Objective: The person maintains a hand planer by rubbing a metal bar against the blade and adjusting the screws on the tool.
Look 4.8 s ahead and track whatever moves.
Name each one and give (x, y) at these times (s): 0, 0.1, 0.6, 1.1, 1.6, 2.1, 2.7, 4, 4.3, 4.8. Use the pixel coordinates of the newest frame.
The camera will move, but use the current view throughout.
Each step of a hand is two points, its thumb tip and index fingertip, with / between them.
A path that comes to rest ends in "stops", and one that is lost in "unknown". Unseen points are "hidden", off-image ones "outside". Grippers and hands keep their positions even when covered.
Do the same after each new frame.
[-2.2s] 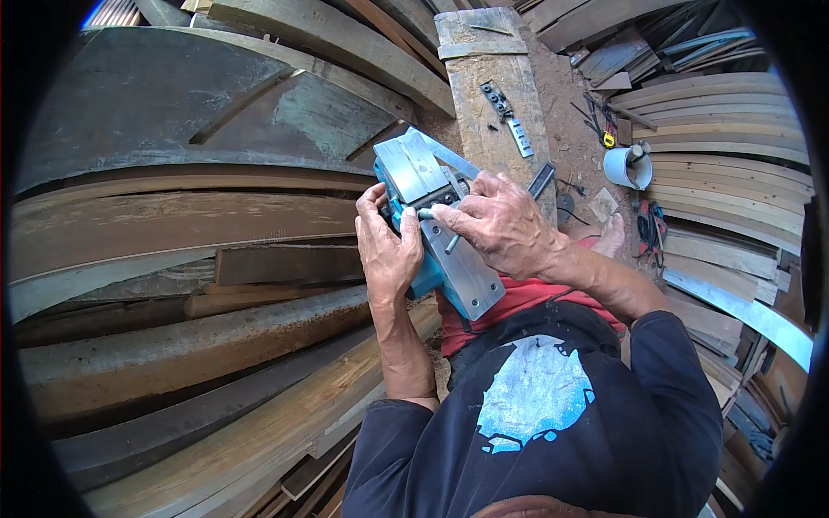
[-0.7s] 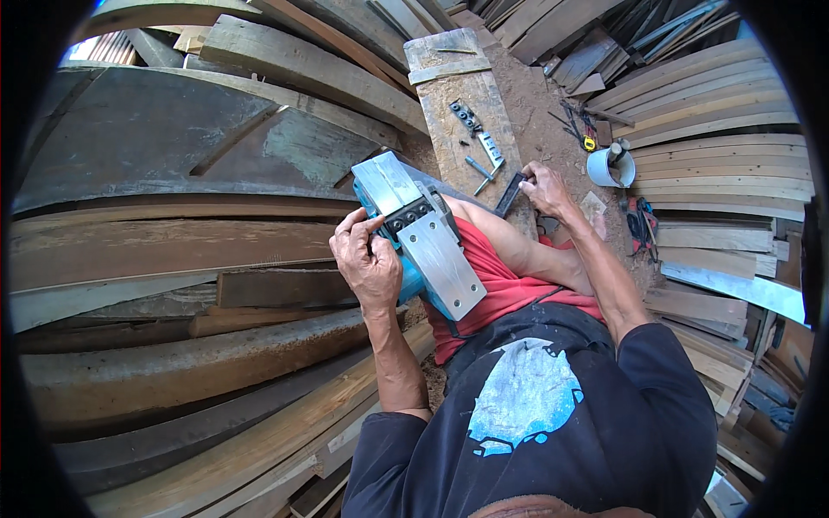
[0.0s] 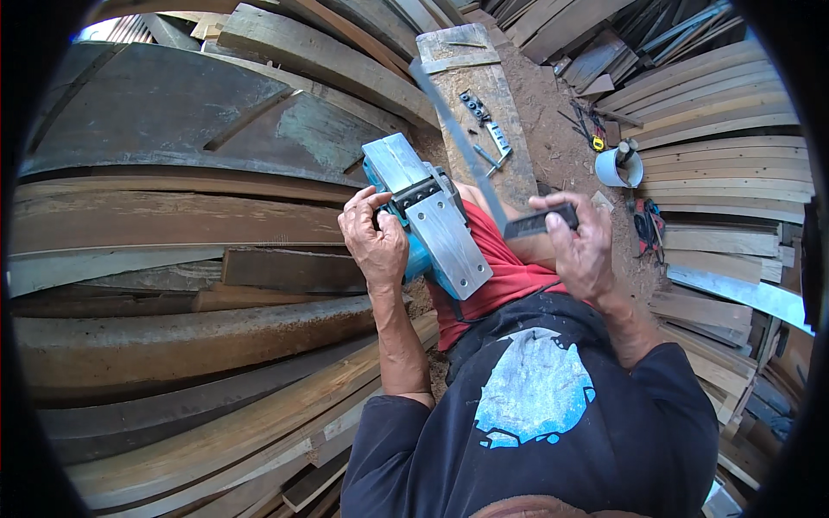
metal try square with black handle: (466, 153) (438, 194) (415, 220) stops
right hand: (550, 214)/(547, 200) (535, 250)/(529, 237) (507, 285)/(499, 272) (507, 287)/(500, 273) (505, 285)/(499, 271) (507, 293)/(500, 278) stops

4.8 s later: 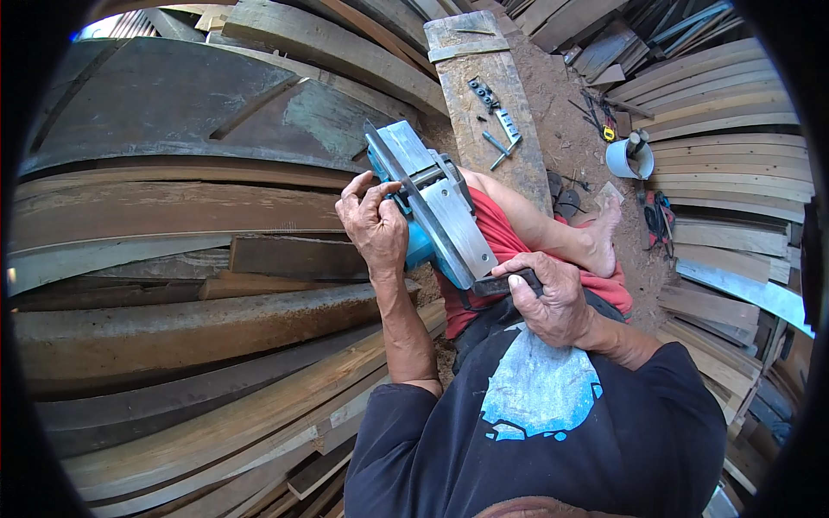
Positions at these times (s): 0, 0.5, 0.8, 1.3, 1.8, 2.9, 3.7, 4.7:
metal try square with black handle: (418, 205) (417, 204) (447, 181) (453, 187) (455, 186) (456, 188) (456, 188) (457, 149)
left hand: (381, 206)/(395, 186) (381, 206)/(396, 188) (374, 209)/(391, 187) (374, 210)/(390, 187) (382, 207)/(398, 191) (375, 209)/(391, 187) (377, 207)/(392, 187) (392, 186)/(377, 175)
right hand: (515, 282)/(508, 267) (513, 279)/(506, 265) (538, 246)/(529, 237) (535, 244)/(527, 235) (536, 244)/(528, 235) (533, 247)/(527, 236) (533, 245)/(527, 234) (512, 164)/(502, 150)

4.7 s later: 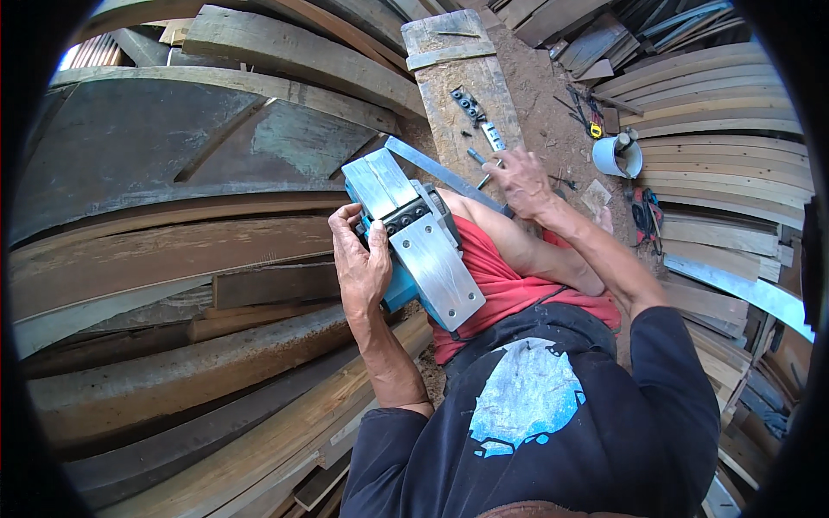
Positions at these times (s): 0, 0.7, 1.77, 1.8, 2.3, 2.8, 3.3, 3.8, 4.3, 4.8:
T-handle socket wrench: (481, 161) (489, 160) (439, 211) (440, 210) (435, 212) (453, 197) (461, 211) (448, 220) stops
left hand: (374, 221)/(356, 207) (380, 226)/(356, 211) (383, 222)/(360, 208) (383, 222)/(360, 208) (383, 224)/(360, 210) (363, 246)/(373, 229) stops
right hand: (499, 180)/(488, 165) (493, 177)/(488, 168) (442, 213)/(449, 207) (443, 212)/(452, 208) (440, 215)/(448, 214) (462, 208)/(446, 184) (463, 221)/(447, 190) (456, 223)/(436, 197) (452, 221)/(435, 193) (455, 219)/(440, 188)

